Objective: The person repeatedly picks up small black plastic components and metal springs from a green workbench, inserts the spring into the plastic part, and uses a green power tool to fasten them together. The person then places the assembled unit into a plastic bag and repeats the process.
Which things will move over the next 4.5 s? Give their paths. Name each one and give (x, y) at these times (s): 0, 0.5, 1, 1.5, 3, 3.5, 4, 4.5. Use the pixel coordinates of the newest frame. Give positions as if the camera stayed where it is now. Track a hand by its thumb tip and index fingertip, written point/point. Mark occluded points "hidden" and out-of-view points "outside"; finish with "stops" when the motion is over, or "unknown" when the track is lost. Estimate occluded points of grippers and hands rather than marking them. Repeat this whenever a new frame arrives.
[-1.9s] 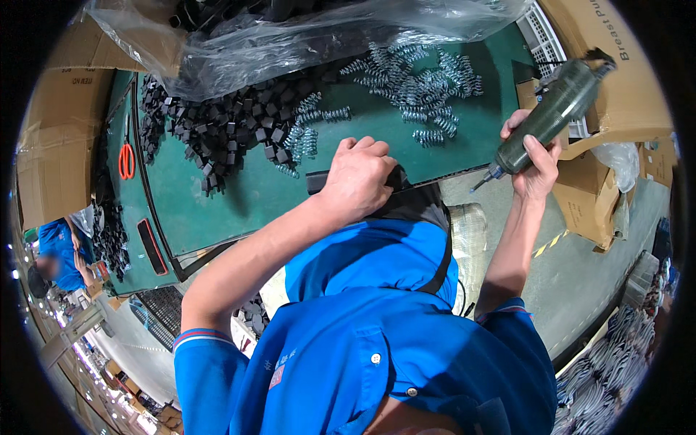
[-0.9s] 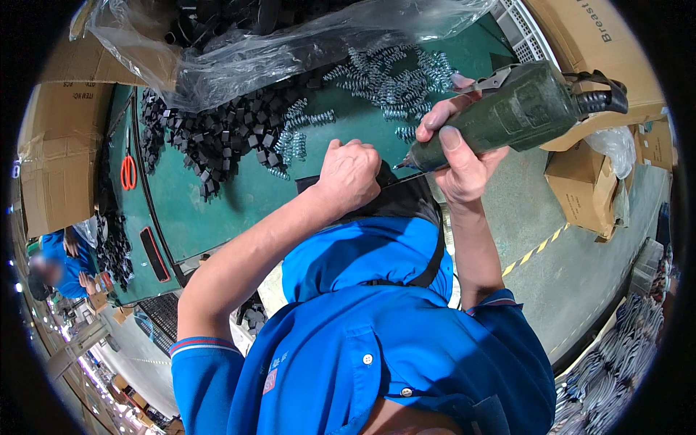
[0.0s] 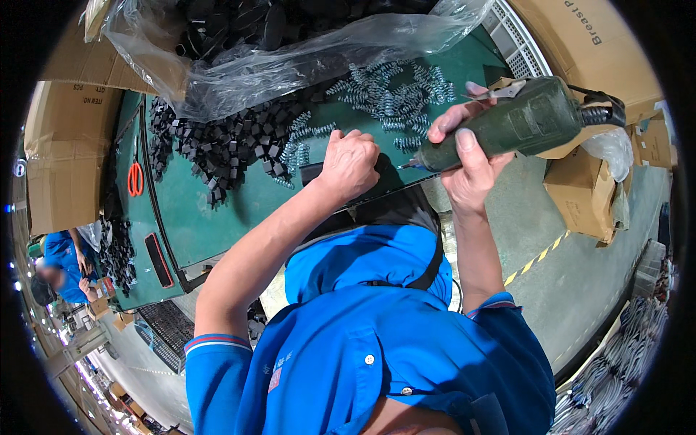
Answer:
green electric screwdriver: (500, 126) (462, 108) (450, 111) (442, 112) (479, 103) stops
black plastic housing with round plate: hidden hidden hidden hidden hidden hidden (260, 13) (330, 199)
left hand: (370, 178)/(371, 159) (375, 180)/(376, 158) (376, 179)/(378, 158) (377, 178)/(378, 158) (232, 322)/(228, 324) (238, 109)/(230, 102) (271, 16)/(268, 25) (333, 179)/(358, 143)
right hand: (461, 134)/(471, 87) (418, 123)/(430, 78) (407, 125)/(423, 77) (404, 127)/(422, 80) (523, 100)/(527, 99) (527, 119)/(530, 122) (541, 115)/(539, 115) (493, 198)/(494, 192)

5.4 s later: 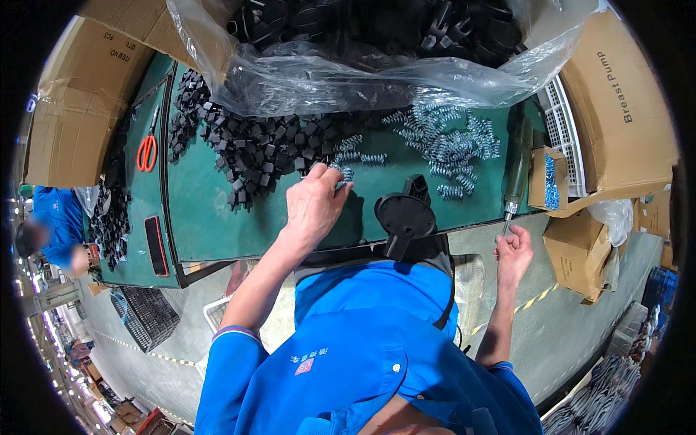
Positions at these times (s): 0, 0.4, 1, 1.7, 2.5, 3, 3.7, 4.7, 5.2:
black plastic housing with round plate: (406, 215) (406, 215) (406, 215) (406, 215) (406, 215) (406, 215) (413, 206) (409, 233) (380, 195)
small black plastic cap: hidden hidden hidden hidden (387, 219) (394, 230) (428, 181) (403, 195) (406, 188)
left hand: (347, 187)/(339, 182) (333, 191)/(327, 181) (422, 186)/(422, 172) (304, 188)/(297, 181) (386, 227)/(382, 209) (398, 248)/(402, 227) (413, 208)/(400, 180) (394, 203)/(388, 221) (400, 201)/(405, 175)
right hand: (499, 237)/(508, 228) (498, 238)/(505, 227) (500, 235)/(509, 225) (502, 236)/(513, 223) (395, 234)/(398, 211) (412, 246)/(400, 225) (427, 185)/(435, 175) (415, 190)/(415, 181) (421, 196)/(414, 183)

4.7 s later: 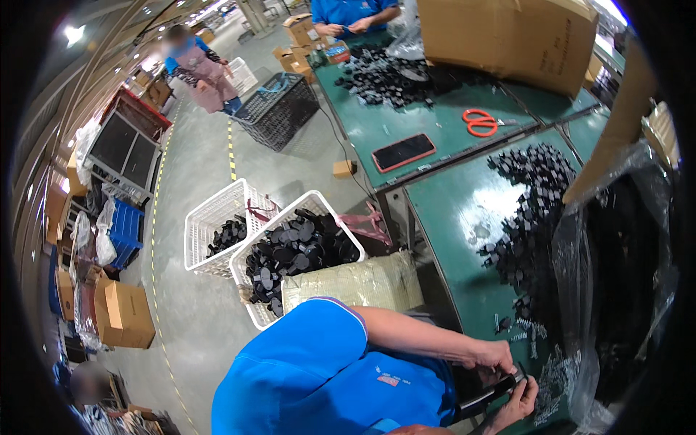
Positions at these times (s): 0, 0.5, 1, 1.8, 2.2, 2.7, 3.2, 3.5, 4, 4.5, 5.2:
green electric screwdriver: (538, 432) (538, 432) (538, 432) outside (566, 426) (567, 421) (565, 421) (561, 423) (558, 430) (555, 430) (551, 428)
black plastic housing with round plate: (495, 391) (513, 360) (508, 358) stops
left hand: (514, 374)/(502, 376) (508, 374)/(528, 370) (499, 373)/(516, 369) (499, 374)/(516, 370) (499, 376)/(511, 371) stops
right hand: (522, 381)/(525, 378) (509, 384)/(519, 376) (506, 386)/(514, 383) outside/(557, 434) (561, 404)/(583, 404) (559, 398)/(581, 395) (557, 397)/(576, 397) (553, 397)/(574, 397) (554, 409)/(577, 410) (558, 418)/(572, 419) (541, 401)/(566, 402)

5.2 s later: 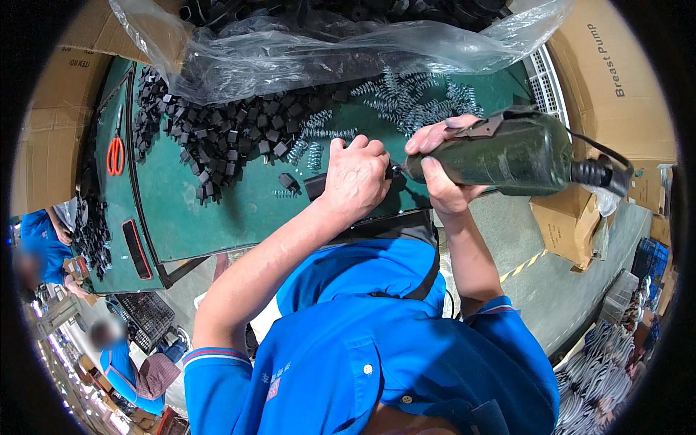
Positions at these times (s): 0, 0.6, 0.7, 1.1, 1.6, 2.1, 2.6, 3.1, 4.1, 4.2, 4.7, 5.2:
green electric screwdriver: (492, 156) (515, 126) (504, 140) stops
black plastic housing with round plate: hidden hidden hidden hidden hidden hidden hidden outside (395, 192) stops
metal coil spring: hidden hidden hidden hidden hidden hidden hidden hidden hidden hidden (314, 154) (330, 169)
left hand: (382, 183)/(380, 169) (384, 177)/(380, 166) (391, 177)/(385, 173) (241, 267)/(234, 265) (202, 238)/(187, 232) (241, 55)/(241, 53) outside (269, 4)/outside (346, 194)/(337, 163) (320, 177)/(311, 157) (309, 163)/(304, 148) (333, 172)/(327, 164)
right hand: (424, 163)/(452, 119) (497, 132)/(506, 112) (496, 132)/(505, 115) (516, 118)/(524, 102) (541, 135)/(545, 130) (488, 223)/(491, 221) (470, 218)/(473, 214) (531, 157)/(534, 155) (476, 221)/(473, 219) (478, 220)/(474, 217) (468, 218)/(466, 217) (468, 218)/(463, 218)

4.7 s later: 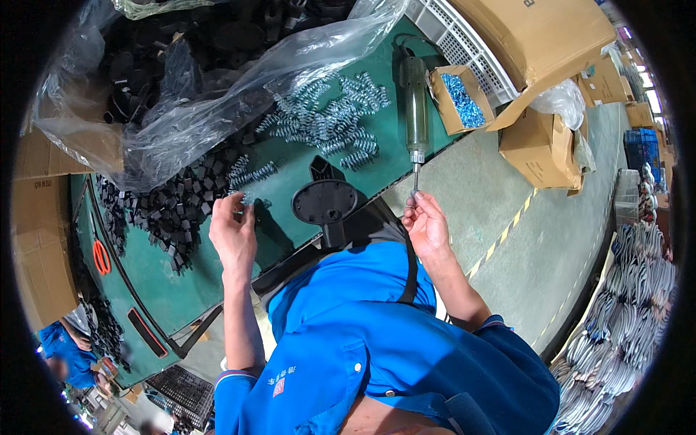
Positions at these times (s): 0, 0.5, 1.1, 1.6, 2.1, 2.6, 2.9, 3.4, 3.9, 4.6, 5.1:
black plastic housing with round plate: (325, 201) (325, 201) (325, 201) (325, 201) (325, 201) (325, 201) (325, 201) (338, 195) (356, 192) (304, 222) (326, 188)
metal coil spring: (247, 199) (258, 207) (315, 158) (314, 172) (314, 172) (314, 172) (314, 172) hidden hidden hidden hidden
small black plastic cap: hidden hidden hidden hidden hidden (292, 227) (344, 195) (335, 164) (312, 177) (278, 198) (295, 190)
left hand: (248, 208)/(239, 196) (265, 209)/(257, 203) (319, 167)/(316, 154) (270, 197)/(254, 179) (217, 210)/(202, 203) (284, 231)/(290, 215) (307, 219)/(296, 199) (329, 195)/(309, 175) (311, 176)/(308, 189) (281, 207)/(282, 194) (305, 178)/(301, 175)
right hand: (419, 195)/(417, 195) (418, 196)/(414, 197) (428, 194)/(427, 193) (433, 192)/(432, 191) (440, 188)/(438, 186) (340, 224)/(316, 195) (349, 206)/(342, 188) (333, 170)/(335, 156) (340, 151)/(340, 139) (287, 196)/(283, 184) (335, 152)/(327, 141)

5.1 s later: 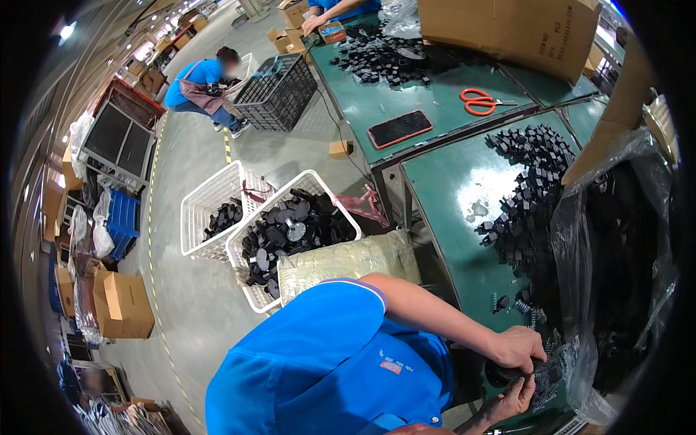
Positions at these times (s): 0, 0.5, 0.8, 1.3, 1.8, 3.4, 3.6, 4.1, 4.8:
green electric screwdriver: (538, 425) (538, 425) (538, 425) (529, 425) outside (554, 415) (553, 415) (561, 433) (527, 426)
black plastic housing with round plate: (503, 371) (497, 335) (495, 337) (500, 338) (498, 335) (498, 341) (496, 342) (501, 339) hidden
small black plastic cap: (516, 355) (510, 359) (505, 362) (509, 365) (508, 364) (507, 372) (506, 372) (508, 367) hidden
left hand: (527, 370)/(527, 366) (501, 360)/(520, 353) (495, 361)/(514, 355) (498, 362)/(515, 357) (497, 362)/(513, 356) (503, 367)/(511, 361) (502, 367)/(510, 362) (499, 365)/(514, 361) (341, 214)/(340, 211)
right hand: (523, 378)/(529, 370) (502, 371)/(513, 362) (501, 369)/(510, 365) (521, 414)/(536, 431) (539, 434)/(550, 430) (540, 381)/(571, 385) (536, 381)/(567, 381) (550, 416)/(564, 413) outside

